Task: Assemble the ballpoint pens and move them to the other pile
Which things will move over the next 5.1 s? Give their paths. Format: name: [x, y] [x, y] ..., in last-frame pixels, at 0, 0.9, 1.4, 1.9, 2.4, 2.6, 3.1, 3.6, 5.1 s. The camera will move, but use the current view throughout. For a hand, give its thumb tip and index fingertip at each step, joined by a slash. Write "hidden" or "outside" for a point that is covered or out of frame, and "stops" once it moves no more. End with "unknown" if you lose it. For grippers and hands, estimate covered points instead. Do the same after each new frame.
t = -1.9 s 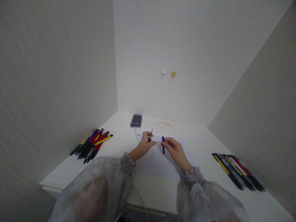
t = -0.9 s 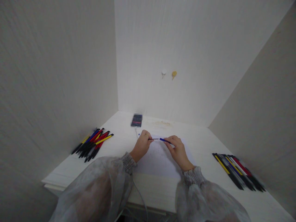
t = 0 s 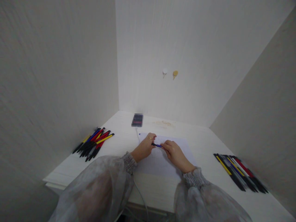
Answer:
left hand: [154, 146]/[157, 138] [155, 148]/[159, 141] [159, 148]/[163, 144] [154, 142]/[157, 138] [155, 143]/[158, 138] [155, 143]/[157, 138] [156, 145]/[159, 139] stops
right hand: [164, 148]/[159, 145] [164, 148]/[161, 147] [165, 146]/[162, 145] [168, 144]/[168, 141] [170, 140]/[169, 142] [169, 141]/[168, 142] [168, 141]/[168, 148] [166, 144]/[163, 144] [165, 147]/[165, 147]

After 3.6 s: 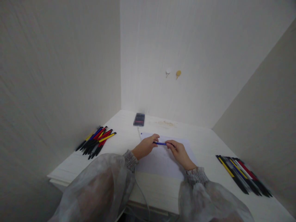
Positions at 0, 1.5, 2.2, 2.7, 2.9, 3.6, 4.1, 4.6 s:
blue ballpoint pen: [162, 144] [164, 146] [163, 147] [164, 140] [162, 141] [165, 138] [166, 138] [183, 140]
left hand: [157, 145]/[160, 138] [157, 147]/[161, 140] [157, 147]/[161, 142] [150, 129]/[149, 130] [150, 129]/[151, 132] [152, 131]/[151, 132] [155, 134]/[153, 135] [154, 137]/[152, 134]
right hand: [168, 144]/[165, 144] [166, 147]/[167, 148] [167, 145]/[168, 153] [167, 144]/[165, 144] [165, 146]/[164, 145] [171, 143]/[170, 139] [175, 138]/[174, 143] [193, 134]/[192, 133]

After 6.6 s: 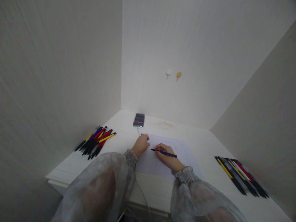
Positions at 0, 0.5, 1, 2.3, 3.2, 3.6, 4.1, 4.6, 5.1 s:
blue ballpoint pen: [165, 153] [165, 151] [167, 150] [188, 144] [203, 152] [234, 164] [240, 167] [248, 171] [257, 176]
right hand: [157, 151]/[155, 150] [158, 151]/[157, 153] [159, 151]/[160, 153] [200, 136]/[188, 142] [201, 154]/[202, 155] [236, 167]/[235, 168] [254, 174]/[251, 175] [253, 173]/[250, 175] [189, 138]/[187, 141]

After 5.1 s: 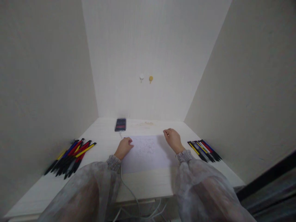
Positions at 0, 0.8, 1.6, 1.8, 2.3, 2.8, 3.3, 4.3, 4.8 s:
yellow ballpoint pen barrel: [86, 150] [82, 152] [126, 136] [140, 144] [147, 140] [143, 135] [140, 137] stops
left hand: [133, 145]/[132, 142] [109, 144]/[108, 143] [125, 141]/[122, 143] [143, 142]/[141, 145] [141, 144]/[142, 148] [131, 132]/[130, 135] [128, 133]/[126, 136] [129, 132]/[129, 135] [129, 132]/[128, 134]
right hand: [165, 132]/[164, 134] [145, 140]/[145, 141] [144, 139]/[141, 140] [145, 136]/[142, 138] [151, 133]/[150, 136] [151, 133]/[149, 137] [145, 138]/[144, 137] [149, 136]/[147, 139] [147, 139]/[146, 141]

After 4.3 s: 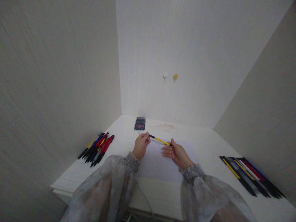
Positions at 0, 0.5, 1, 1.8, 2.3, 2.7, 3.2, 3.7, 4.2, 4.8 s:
yellow ballpoint pen barrel: [163, 142] [162, 142] [162, 142] [176, 143] [178, 144] [179, 144] [180, 146] [183, 149] [186, 153] [186, 153]
black pen tip section: hidden hidden [152, 137] [150, 137] [151, 149] [149, 151] hidden hidden hidden hidden
thin ink refill: hidden hidden hidden [162, 140] [163, 143] [161, 148] [162, 150] [163, 150] [160, 147] [162, 149]
left hand: [149, 133]/[148, 136] [149, 133]/[148, 134] [148, 133]/[148, 134] [146, 134]/[145, 135] [153, 141]/[150, 140] [153, 144]/[150, 143] [160, 150]/[159, 150] [160, 151]/[159, 151] [157, 148]/[157, 148] [154, 144]/[153, 145]
right hand: [169, 140]/[167, 143] [167, 143]/[166, 146] [167, 144]/[169, 144] [179, 141]/[179, 142] unknown

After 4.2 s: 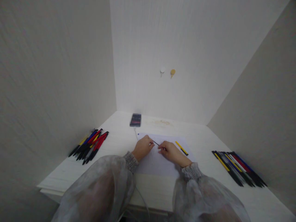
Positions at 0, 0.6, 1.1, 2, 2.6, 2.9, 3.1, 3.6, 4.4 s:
thin ink refill: [156, 143] [158, 145] [158, 144] [156, 145] [163, 146] [162, 147] [163, 149] stops
left hand: [154, 144]/[153, 145] [150, 140]/[149, 141] [151, 141]/[150, 142] [150, 140]/[149, 140] [154, 146]/[152, 148] [155, 148]/[157, 146] [152, 144]/[152, 139] [154, 149]/[152, 146] [157, 152]/[157, 148]
right hand: [160, 151]/[158, 150] [174, 145]/[170, 145] [177, 149]/[172, 150] [163, 149]/[163, 149] [169, 151]/[169, 152] [167, 152]/[167, 153] [169, 145]/[170, 147] [175, 144]/[175, 146] [166, 154]/[167, 155]

